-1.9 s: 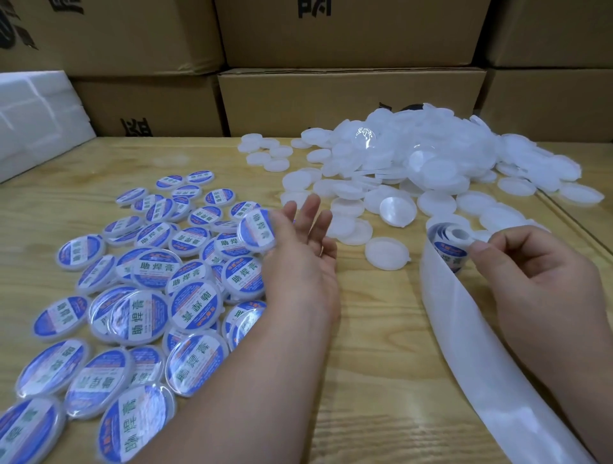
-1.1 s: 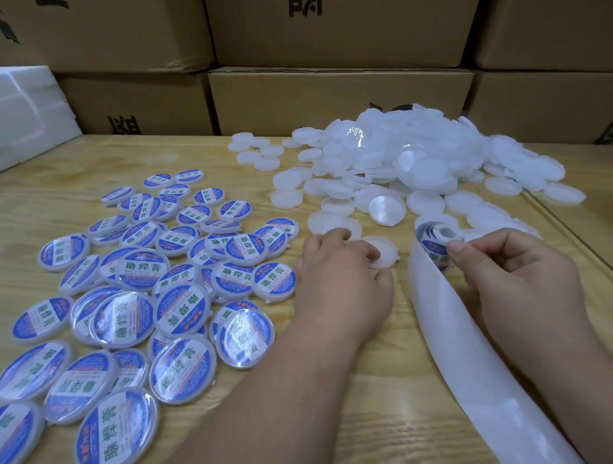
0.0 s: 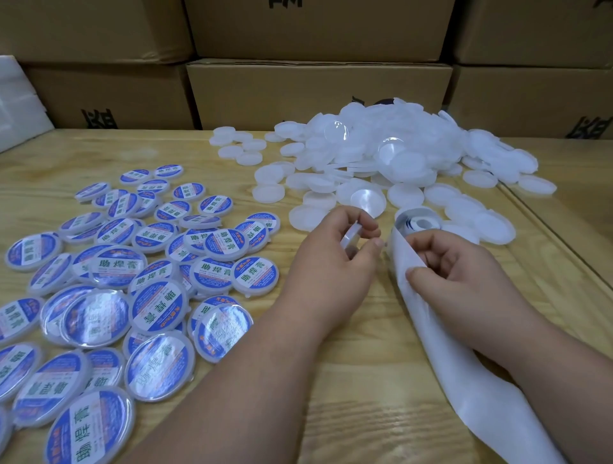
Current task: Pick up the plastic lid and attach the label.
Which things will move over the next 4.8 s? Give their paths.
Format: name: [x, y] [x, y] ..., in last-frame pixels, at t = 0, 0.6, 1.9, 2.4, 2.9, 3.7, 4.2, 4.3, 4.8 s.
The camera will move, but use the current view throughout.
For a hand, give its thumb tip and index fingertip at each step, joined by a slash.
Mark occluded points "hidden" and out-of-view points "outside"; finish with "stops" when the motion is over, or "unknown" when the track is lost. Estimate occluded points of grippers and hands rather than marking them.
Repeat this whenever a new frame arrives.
round translucent plastic lid: [351, 237] [356, 242] [348, 237] [346, 237] [360, 233] [381, 249] [381, 249] [380, 248] [354, 232]
round blue label: hidden hidden [397, 234] [393, 239] [409, 235] [383, 253] [383, 250] [382, 250] [355, 232]
left hand: [381, 236]/[378, 230] [397, 246]/[386, 234] [375, 236]/[390, 227] [372, 233]/[390, 236] [349, 211]/[386, 199] [375, 253]/[410, 226] [374, 254]/[409, 229] [374, 259]/[409, 228] [372, 249]/[374, 206]
right hand: [405, 271]/[390, 253] [405, 275]/[381, 259] [407, 245]/[415, 228] [409, 242]/[413, 239] [433, 245]/[431, 256] [398, 251]/[403, 269] [398, 248]/[399, 259] [397, 249]/[396, 259] [410, 253]/[394, 234]

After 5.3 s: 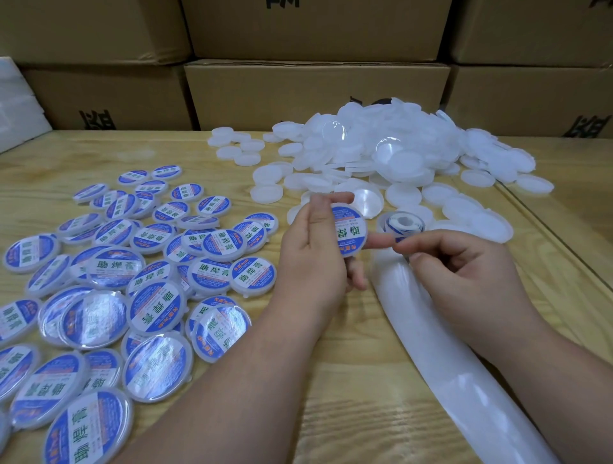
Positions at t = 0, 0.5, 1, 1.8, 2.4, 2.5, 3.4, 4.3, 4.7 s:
round translucent plastic lid: [345, 230] [311, 207] [232, 215] [227, 245] stops
round translucent plastic lid: [302, 217] [302, 217] [302, 217] [302, 217] hidden hidden [347, 230] [366, 252] [370, 258]
round translucent plastic lid: hidden hidden [321, 224] [336, 226] [360, 245] [360, 245] [360, 245] hidden hidden
round blue label: [346, 230] [311, 207] [232, 215] [227, 244] stops
left hand: [316, 190]/[355, 198] [337, 208]/[336, 192] [255, 189]/[275, 195] [345, 253]/[349, 214] [343, 249]/[340, 201] [345, 253]/[340, 205] [355, 233]/[349, 237] [380, 258]/[397, 212] [373, 262]/[402, 233]
right hand: [412, 253]/[395, 245] [414, 253]/[397, 249] [415, 256]/[398, 253] [418, 255]/[400, 253] [386, 254]/[395, 260] [385, 258]/[394, 260] [379, 255]/[396, 274] [401, 299]/[410, 311] [408, 363]/[418, 376]

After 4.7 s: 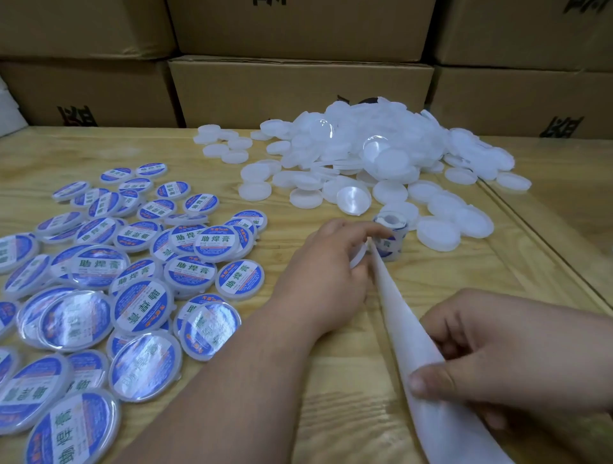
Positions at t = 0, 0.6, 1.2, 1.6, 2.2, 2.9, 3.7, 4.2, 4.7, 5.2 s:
round translucent plastic lid: [359, 254] [360, 256] [356, 254] [357, 254] [343, 243] [332, 234] [338, 248] [349, 240] [360, 244] [356, 242]
label roll with backing strip: [389, 232] [392, 230] [397, 230] [406, 228] [394, 223] stops
round blue label: hidden hidden hidden hidden [364, 256] [369, 247] [384, 228] [365, 246] [361, 246] [357, 242]
left hand: [362, 257]/[390, 229] [377, 254]/[392, 232] [391, 257]/[388, 251] [382, 255]/[386, 242] [354, 250]/[373, 239] [349, 237]/[370, 217] [327, 226]/[352, 214] [340, 218]/[372, 214] [364, 223]/[387, 220] [378, 221]/[378, 215]
right hand: [397, 353]/[407, 366] [379, 254]/[397, 270] [383, 268]/[378, 272] [378, 266]/[377, 272] [404, 269]/[378, 255] [397, 249]/[392, 229] [395, 253]/[402, 254] [384, 255]/[378, 265] [377, 255]/[375, 270] [379, 250]/[370, 261]

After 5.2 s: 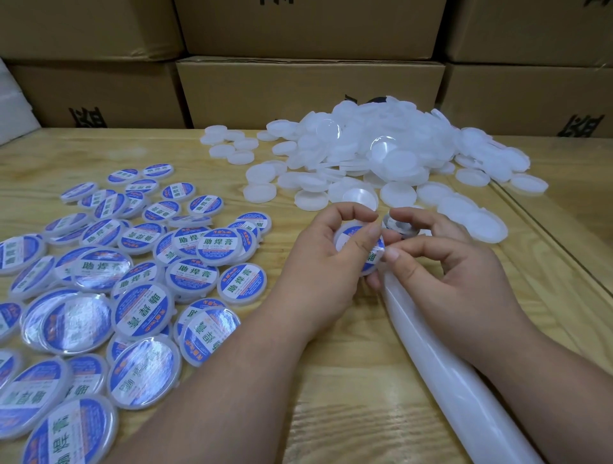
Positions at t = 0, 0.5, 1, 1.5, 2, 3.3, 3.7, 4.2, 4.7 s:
round translucent plastic lid: [359, 248] [337, 226] [294, 206] [223, 209] [223, 249] stops
round blue label: [360, 248] [337, 226] [294, 206] [223, 209] [223, 248] stops
left hand: [383, 226]/[383, 220] [360, 213]/[350, 200] [308, 203]/[291, 181] [255, 182]/[267, 181] [349, 238]/[359, 210] [373, 249]/[378, 213] [386, 249]/[384, 227] [385, 250]/[384, 230] [371, 248]/[380, 228]
right hand: [384, 256]/[374, 268] [414, 240]/[400, 240] [414, 243]/[403, 246] [424, 242]/[406, 242] [417, 231]/[412, 243] [385, 271]/[372, 259] [379, 267]/[387, 270] [379, 259]/[372, 258] [383, 263]/[388, 276]

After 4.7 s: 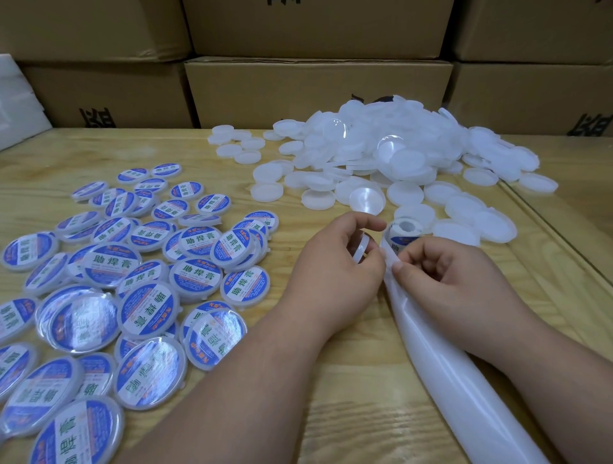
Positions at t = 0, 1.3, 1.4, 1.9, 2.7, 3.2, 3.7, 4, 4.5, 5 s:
round translucent plastic lid: [361, 248] [342, 235] [341, 234] [353, 230] [375, 251] [375, 250] [356, 234] [338, 223] [308, 209] [206, 250]
round blue label: hidden [384, 251] [384, 243] [408, 226] [377, 252] [377, 252] [357, 234] [338, 223] [308, 208] hidden
left hand: [379, 247]/[388, 227] [357, 243]/[382, 232] [357, 243]/[381, 232] [341, 195]/[364, 204] [372, 250]/[398, 229] [373, 252]/[401, 230] [358, 249]/[374, 209] [372, 217]/[352, 201] [276, 195]/[310, 233] [259, 196]/[266, 195]
right hand: [391, 262]/[396, 275] [399, 254]/[403, 247] [395, 252]/[404, 248] [428, 240]/[431, 245] [398, 256]/[397, 263] [399, 254]/[395, 263] [399, 252]/[390, 232] [428, 241]/[408, 228] [429, 244]/[415, 245] [439, 245]/[419, 239]

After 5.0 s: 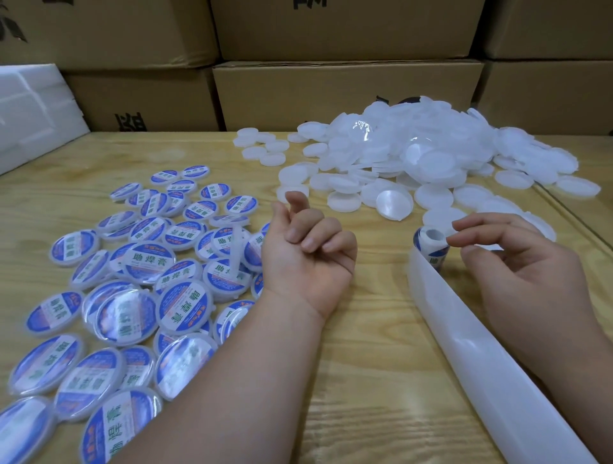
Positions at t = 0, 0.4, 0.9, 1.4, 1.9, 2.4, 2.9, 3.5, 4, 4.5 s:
round translucent plastic lid: [237, 251] [253, 267] stops
round translucent plastic lid: hidden [486, 241] [471, 238] [472, 240] [479, 246] [488, 199] [403, 211] [359, 225] [403, 256] [405, 255]
left hand: [288, 198]/[297, 198] [303, 193]/[332, 210] [357, 229]/[373, 193] [365, 230]/[384, 202] [369, 229]/[387, 204] [412, 221]/[412, 206] [401, 214]/[403, 214] [375, 230]/[372, 211] [403, 279]/[430, 251] [408, 269]/[439, 245]
right hand: [474, 250]/[453, 244] [480, 245]/[461, 228] [467, 235]/[453, 223] [496, 231]/[487, 235] [466, 237]/[467, 234] [503, 203]/[515, 183] [461, 229]/[467, 221] [421, 283]/[414, 279] [453, 294]/[445, 296] [455, 282]/[482, 312]

